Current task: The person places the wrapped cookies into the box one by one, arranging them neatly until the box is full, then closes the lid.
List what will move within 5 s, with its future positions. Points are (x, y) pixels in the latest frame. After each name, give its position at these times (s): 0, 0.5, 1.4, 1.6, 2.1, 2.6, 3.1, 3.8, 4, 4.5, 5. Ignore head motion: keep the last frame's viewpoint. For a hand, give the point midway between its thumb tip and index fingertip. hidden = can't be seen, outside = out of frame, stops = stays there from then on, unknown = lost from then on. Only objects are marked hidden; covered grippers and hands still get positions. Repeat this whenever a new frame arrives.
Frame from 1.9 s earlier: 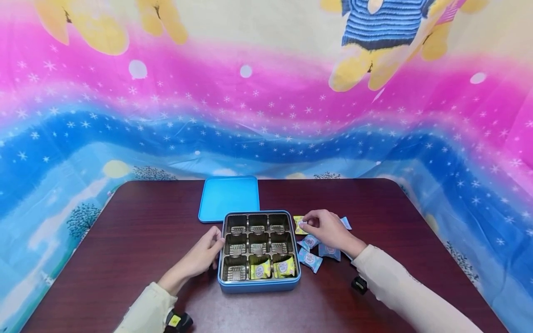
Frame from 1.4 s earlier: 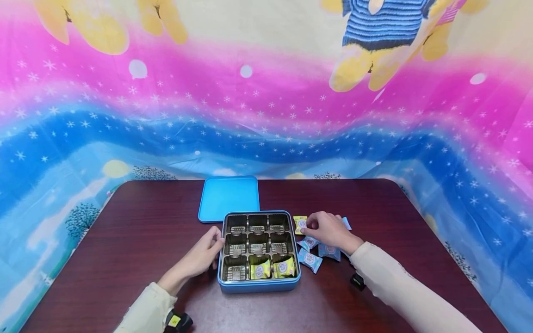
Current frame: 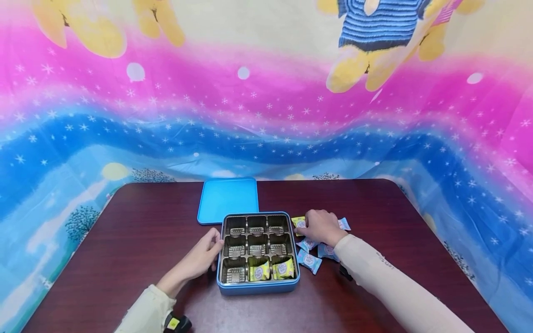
yellow wrapped cookie: (300, 223) (299, 221) (300, 223) (300, 223) (301, 224) (301, 224) (303, 222) (303, 217) (304, 216) (304, 212) (302, 212)
right hand: (306, 234) (307, 230) (308, 227) (308, 227) (308, 227) (309, 228) (311, 226) (311, 223) (312, 220) (312, 217) (311, 216)

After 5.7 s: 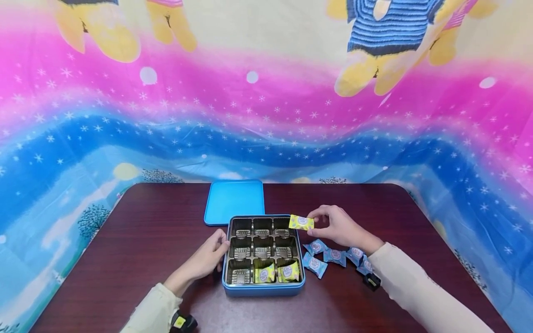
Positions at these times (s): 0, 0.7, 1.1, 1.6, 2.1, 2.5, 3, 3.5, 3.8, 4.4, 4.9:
yellow wrapped cookie: (301, 223) (294, 235) (289, 241) (285, 246) (282, 250) (278, 254) (273, 259) (269, 260) (267, 261) (258, 267) (252, 268)
right hand: (311, 227) (303, 240) (298, 245) (293, 251) (290, 255) (286, 258) (281, 263) (277, 264) (275, 267) (266, 271) (259, 272)

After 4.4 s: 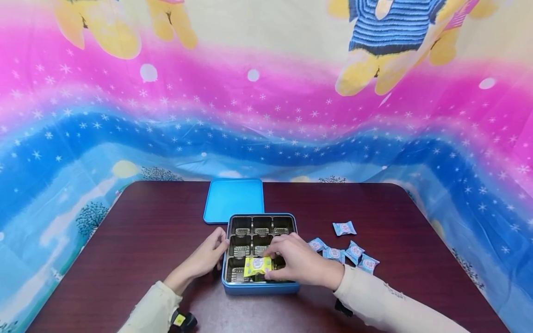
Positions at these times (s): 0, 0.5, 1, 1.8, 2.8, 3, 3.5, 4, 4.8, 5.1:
yellow wrapped cookie: (258, 265) (252, 267) (248, 267) (240, 271) stops
right hand: (266, 270) (259, 271) (253, 270) (245, 273) (252, 262) (255, 258) (260, 252) (270, 242) (292, 235) (297, 235)

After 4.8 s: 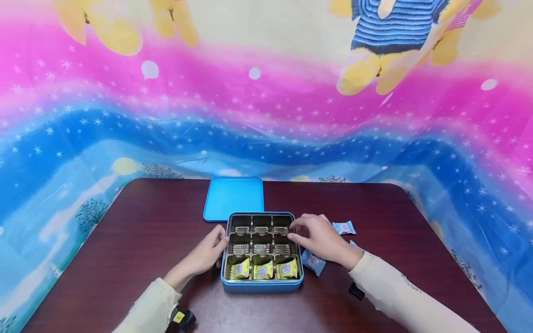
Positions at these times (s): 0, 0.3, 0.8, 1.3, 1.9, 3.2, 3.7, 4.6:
right hand: (291, 234) (296, 234) (304, 231) (308, 234) (318, 237) (317, 246) (319, 245) (319, 241)

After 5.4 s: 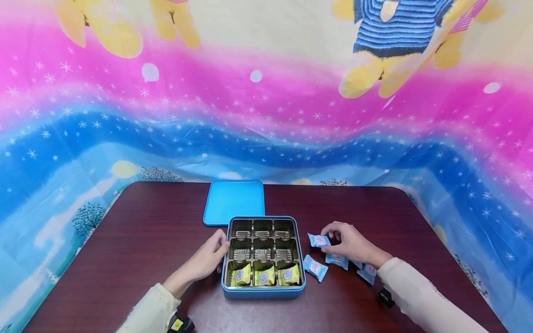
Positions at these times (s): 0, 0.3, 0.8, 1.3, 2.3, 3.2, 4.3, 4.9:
blue wrapped cookie: (319, 240) (319, 237) (316, 236) (310, 237) (300, 243) (290, 247) (286, 251) (285, 251)
right hand: (324, 245) (324, 242) (320, 240) (315, 241) (304, 246) (295, 250) (289, 251) (287, 252)

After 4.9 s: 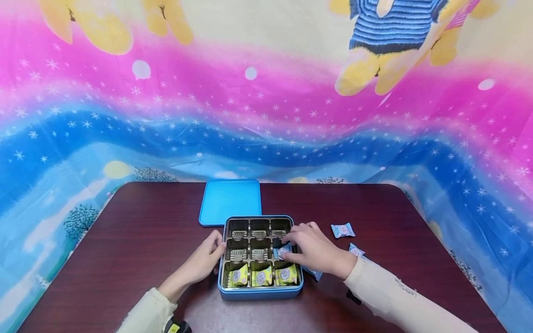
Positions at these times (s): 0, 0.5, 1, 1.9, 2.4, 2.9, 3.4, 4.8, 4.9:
right hand: (284, 252) (290, 246) (301, 244) (316, 253) (316, 261) (317, 269) (319, 269) stops

